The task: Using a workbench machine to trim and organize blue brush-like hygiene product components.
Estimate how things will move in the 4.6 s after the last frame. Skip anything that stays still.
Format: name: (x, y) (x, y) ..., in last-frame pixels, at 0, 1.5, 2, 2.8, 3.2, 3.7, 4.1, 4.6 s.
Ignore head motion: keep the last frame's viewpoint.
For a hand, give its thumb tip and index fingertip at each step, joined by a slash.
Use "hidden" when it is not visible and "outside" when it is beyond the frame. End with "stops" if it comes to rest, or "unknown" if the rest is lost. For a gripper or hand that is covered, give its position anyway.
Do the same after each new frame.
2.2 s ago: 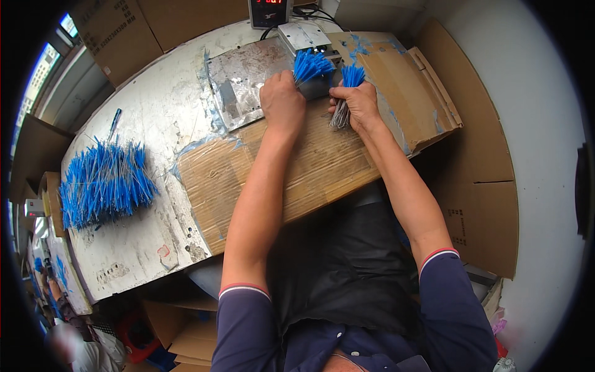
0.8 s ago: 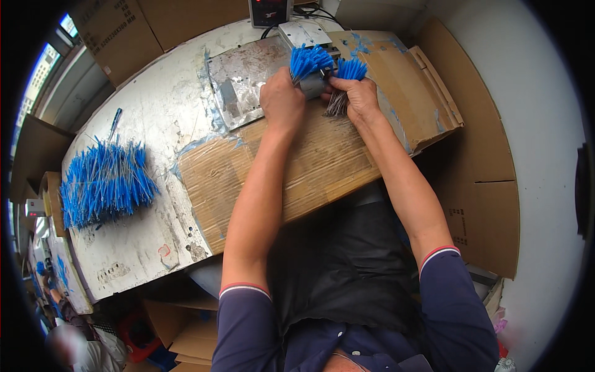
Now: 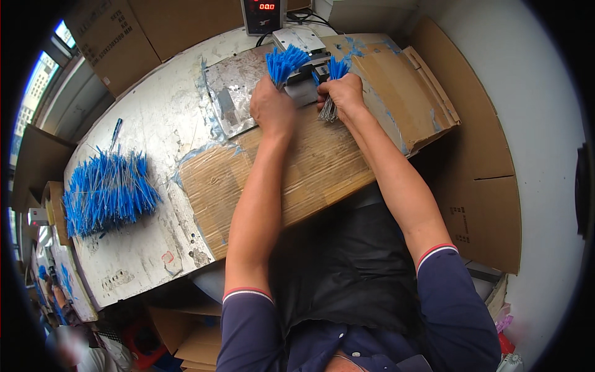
large bundle of blue-tipped wire brushes: (283, 68) (294, 71) (293, 68) (281, 66) (278, 67) (297, 71) (304, 76) (280, 76)
small bundle of blue-tipped wire brushes: (334, 86) (335, 94) (326, 96) (334, 88) (329, 87) (328, 90) (342, 95) (342, 92)
left hand: (276, 88)/(275, 85) (282, 89)/(281, 84) (297, 79)/(292, 72) (286, 76)/(278, 73) (280, 83)/(273, 79) (285, 88)/(283, 83) (285, 92)/(285, 84) (291, 89)/(289, 90)
right hand: (320, 88)/(324, 87) (319, 90)/(322, 88) (308, 97)/(310, 91) (319, 84)/(324, 84) (312, 81)/(321, 81) (316, 76)/(316, 80) (331, 82)/(332, 84) (334, 76)/(332, 75)

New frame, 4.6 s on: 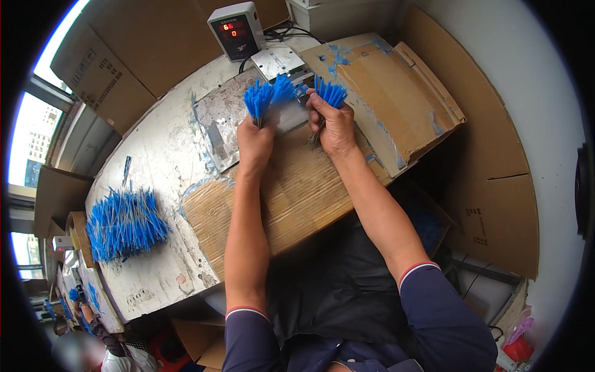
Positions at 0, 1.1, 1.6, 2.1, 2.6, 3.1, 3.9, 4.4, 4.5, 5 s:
large bundle of blue-tipped wire brushes: (264, 101) (253, 101) (243, 100) (248, 95) (277, 96) (278, 97) (255, 94) (258, 96) (262, 95) (276, 95)
left hand: (276, 113)/(275, 114) (271, 110)/(275, 116) (260, 105)/(266, 111) (257, 105)/(260, 108) (273, 112)/(265, 107) (274, 113)/(268, 108) (261, 110)/(254, 111) (255, 108)/(253, 109) (259, 109)/(257, 110) (271, 114)/(265, 110)
right hand: (314, 95)/(313, 93) (305, 99)/(304, 93) (299, 108)/(305, 104) (305, 104)/(309, 100) (308, 102)/(309, 97) (309, 107)/(311, 103) (303, 109)/(309, 106) (301, 103)/(307, 101) (301, 101)/(306, 99) (309, 106)/(313, 99)

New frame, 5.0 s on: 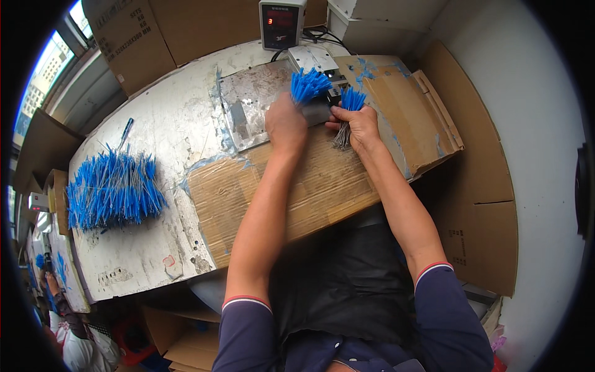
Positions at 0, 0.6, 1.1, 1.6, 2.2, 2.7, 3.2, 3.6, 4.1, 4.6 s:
large bundle of blue-tipped wire brushes: (305, 90) (312, 93) (290, 84) (308, 89) (313, 92) (289, 84) (292, 85) (307, 88) (310, 90) (297, 86)

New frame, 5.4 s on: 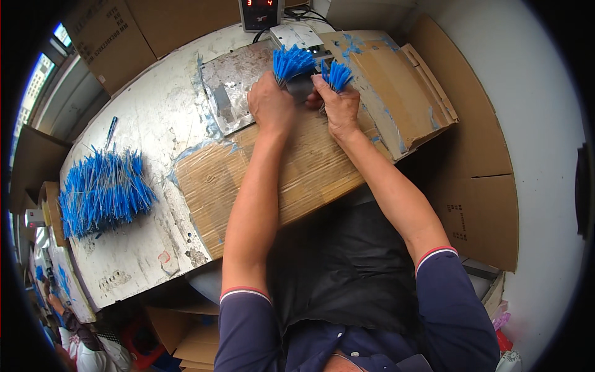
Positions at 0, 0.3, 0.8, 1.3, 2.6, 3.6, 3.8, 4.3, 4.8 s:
large bundle of blue-tipped wire brushes: (290, 66) (297, 68) (270, 61) (271, 61) (299, 69) (292, 62) (292, 62) (270, 60) (295, 65)
left hand: (280, 84)/(276, 82) (281, 87)/(280, 82) (270, 82)/(265, 79) (273, 79)/(265, 79) (283, 89)/(282, 81) (298, 77)/(292, 71) (296, 76)/(290, 70) (277, 72)/(270, 73) (287, 80)/(278, 78)
right hand: (318, 76)/(317, 77) (324, 83)/(321, 82) (318, 87)/(323, 86) (315, 85)/(320, 83) (328, 84)/(329, 83) (312, 94)/(314, 91) (316, 91)/(319, 88) (320, 80)/(325, 79) (321, 81)/(329, 79)

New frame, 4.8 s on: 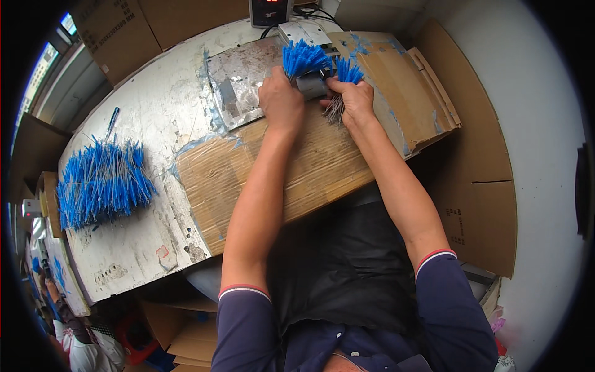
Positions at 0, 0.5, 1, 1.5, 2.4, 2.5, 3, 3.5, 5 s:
large bundle of blue-tipped wire brushes: (301, 62) (308, 67) (279, 58) (280, 58) (301, 63) (301, 64) (298, 63) (270, 57) (307, 65)
left hand: (293, 77)/(284, 75) (291, 85)/(290, 81) (281, 78)/(272, 75) (280, 78)/(271, 75) (290, 80)/(284, 77) (288, 82)/(285, 78) (284, 84)/(282, 77) (276, 76)/(266, 75) (290, 84)/(288, 81)
right hand: (327, 79)/(334, 78) (330, 92)/(340, 89) (322, 87)/(332, 85) (321, 83)/(331, 82) (332, 76)/(337, 74) (336, 72)/(342, 70) (333, 87)/(338, 87) (326, 86)/(333, 85) (331, 82)/(332, 89)

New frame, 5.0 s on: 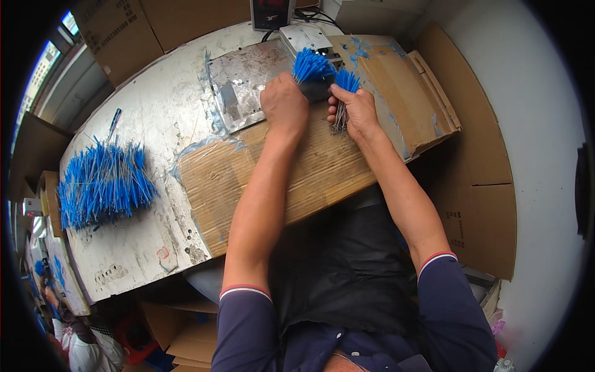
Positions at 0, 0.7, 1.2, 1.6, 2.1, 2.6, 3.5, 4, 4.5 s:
large bundle of blue-tipped wire brushes: (308, 69) (257, 61) (293, 62) (275, 61) (302, 66) (308, 70) (284, 61) (303, 66) (305, 67)
small bundle of blue-tipped wire brushes: (344, 98) (344, 101) (332, 91) (338, 85) (343, 92) (345, 96) (337, 85) (342, 86) (343, 97)
left hand: (290, 88)/(289, 84) (269, 70)/(263, 66) (295, 73)/(292, 66) (281, 72)/(278, 69) (294, 81)/(286, 78) (295, 84)/(291, 80) (282, 81)/(277, 77) (289, 87)/(288, 83) (291, 88)/(289, 83)
right hand: (332, 86)/(332, 93) (332, 87)/(330, 93) (319, 97)/(324, 96) (325, 87)/(330, 88) (333, 84)/(334, 83) (330, 88)/(336, 87) (324, 78)/(329, 80) (330, 75)/(333, 77) (329, 86)/(331, 85)

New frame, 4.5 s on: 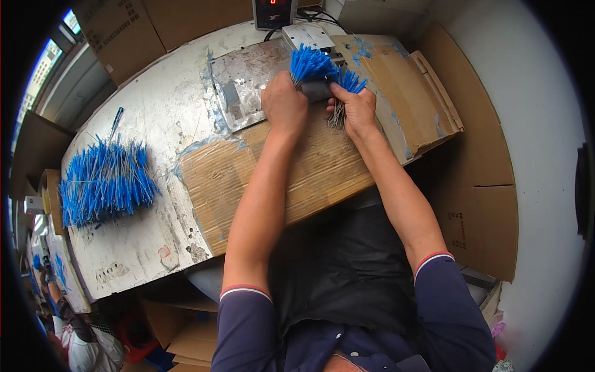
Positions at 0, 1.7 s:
small bundle of blue-tipped wire brushes: (345, 97) (330, 94)
left hand: (293, 88)/(292, 83) (305, 75)/(297, 68)
right hand: (332, 86)/(334, 85) (318, 92)/(318, 88)

